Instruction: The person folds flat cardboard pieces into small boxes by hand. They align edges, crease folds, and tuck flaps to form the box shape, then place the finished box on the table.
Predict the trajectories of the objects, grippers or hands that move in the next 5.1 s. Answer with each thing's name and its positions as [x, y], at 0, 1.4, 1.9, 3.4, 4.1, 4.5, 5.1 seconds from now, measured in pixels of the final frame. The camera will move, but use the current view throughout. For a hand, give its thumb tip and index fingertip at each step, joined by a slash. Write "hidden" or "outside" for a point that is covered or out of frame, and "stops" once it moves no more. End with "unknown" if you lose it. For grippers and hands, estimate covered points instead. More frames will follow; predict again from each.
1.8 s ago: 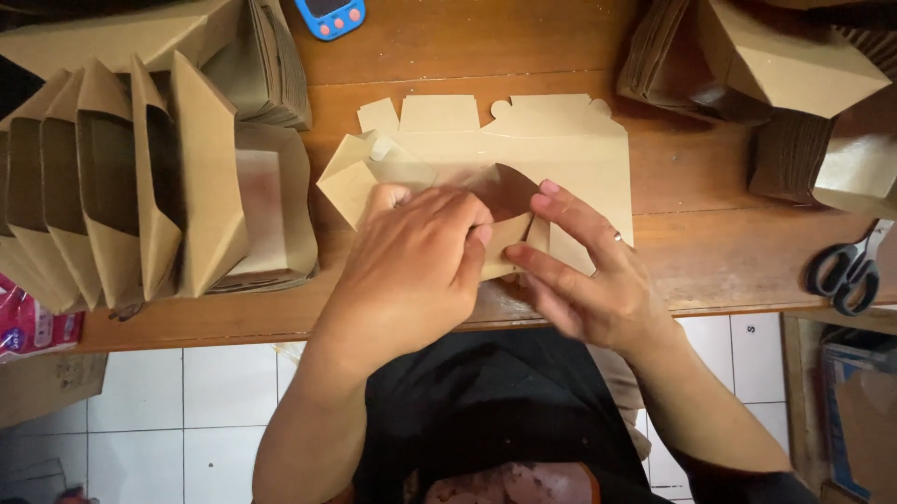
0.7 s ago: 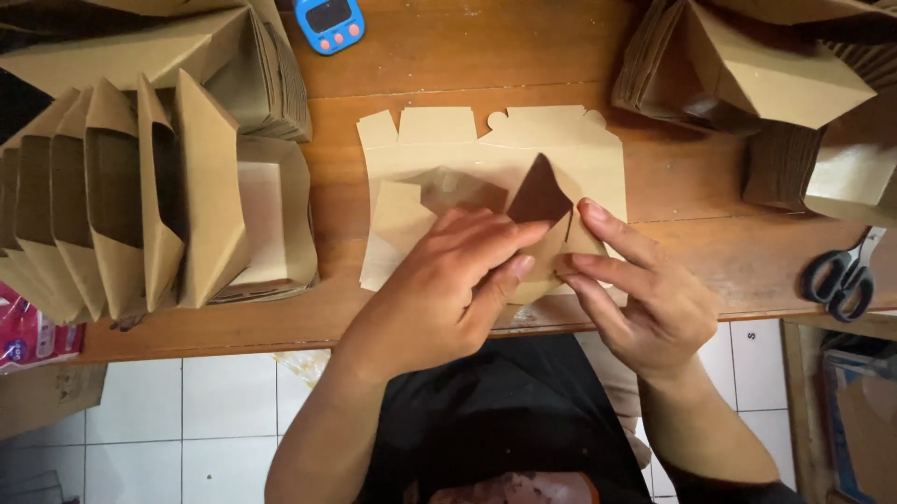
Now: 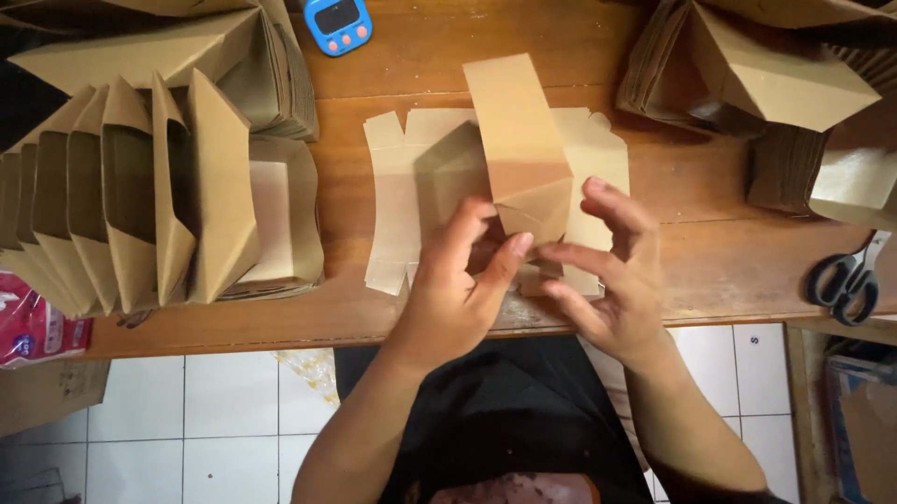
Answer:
kraft cardboard box with hinged lid: [516, 168] [530, 181] [528, 177] [518, 173] [513, 181] [514, 172] [545, 204]
left hand: [524, 242]/[523, 223] [556, 268]/[550, 237] [553, 267]/[556, 239] [551, 255]/[553, 230] [558, 247]/[544, 248] [543, 256]/[545, 234] [499, 255]/[506, 276]
right hand: [552, 286]/[548, 250] [559, 254]/[588, 250] [565, 251]/[597, 251] [575, 249]/[590, 243] [569, 244]/[586, 235] [566, 240]/[577, 233] [668, 189]/[683, 144]

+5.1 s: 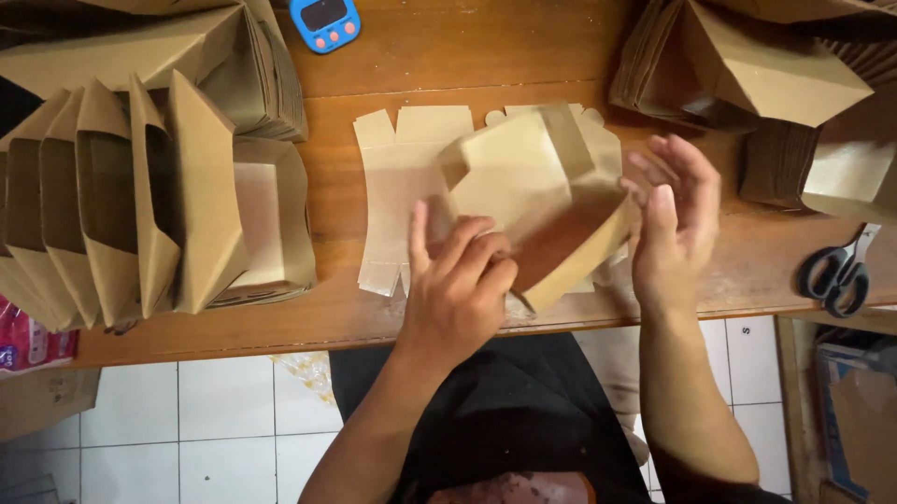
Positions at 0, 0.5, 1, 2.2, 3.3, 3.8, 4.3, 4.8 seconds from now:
kraft cardboard box with hinged lid: [540, 203] [501, 237] [524, 243] [578, 234] [572, 232] [569, 236] [553, 248] [515, 273]
left hand: [493, 256]/[501, 276] [443, 226]/[356, 190] [463, 249]/[444, 231] [515, 274]/[515, 258] [512, 279]/[510, 271] [523, 279]/[508, 273] [523, 286]/[488, 235] [419, 241]/[396, 186]
right hand: [663, 187]/[678, 142] [608, 215]/[605, 183] [500, 321]/[513, 255] [538, 273]/[543, 267] [549, 269]/[553, 260] [526, 273]/[530, 264] [523, 282]/[531, 287] [608, 239]/[614, 214]

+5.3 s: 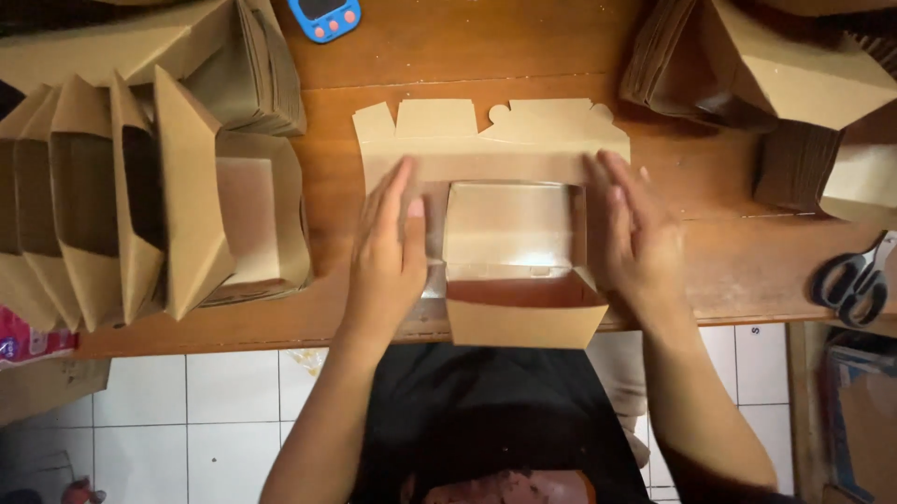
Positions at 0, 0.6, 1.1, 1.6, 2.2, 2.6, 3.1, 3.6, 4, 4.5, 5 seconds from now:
kraft cardboard box with hinged lid: [519, 266] [511, 266] [512, 269] [509, 271] [512, 267] [509, 280] [543, 299] [523, 224] [506, 210] [514, 160] [539, 128]
left hand: [417, 207]/[409, 160] [465, 241]/[470, 189] [469, 242]/[471, 199] [465, 243]/[463, 195] [472, 237]/[470, 166] [474, 251]/[455, 189] [444, 268]/[472, 264] [468, 270]/[428, 296] [462, 247]/[420, 214] [502, 209]/[447, 147] [458, 156]/[460, 165]
right hand: [617, 190]/[608, 152] [543, 232]/[541, 182] [537, 232]/[548, 173] [539, 232]/[536, 187] [528, 222]/[519, 171] [552, 274]/[565, 183] [588, 278]/[587, 256] [578, 266]/[595, 236] [567, 241]/[587, 174] [579, 133]/[557, 136] [583, 124]/[576, 140]

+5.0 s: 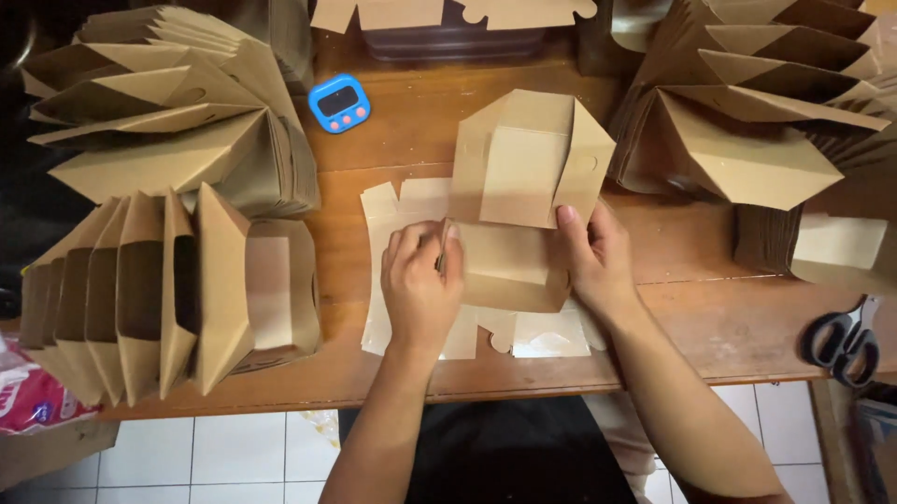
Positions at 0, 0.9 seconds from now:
left hand: [453, 232]/[456, 238] [465, 270]/[440, 225]
right hand: [562, 205]/[559, 216] [573, 261]/[606, 214]

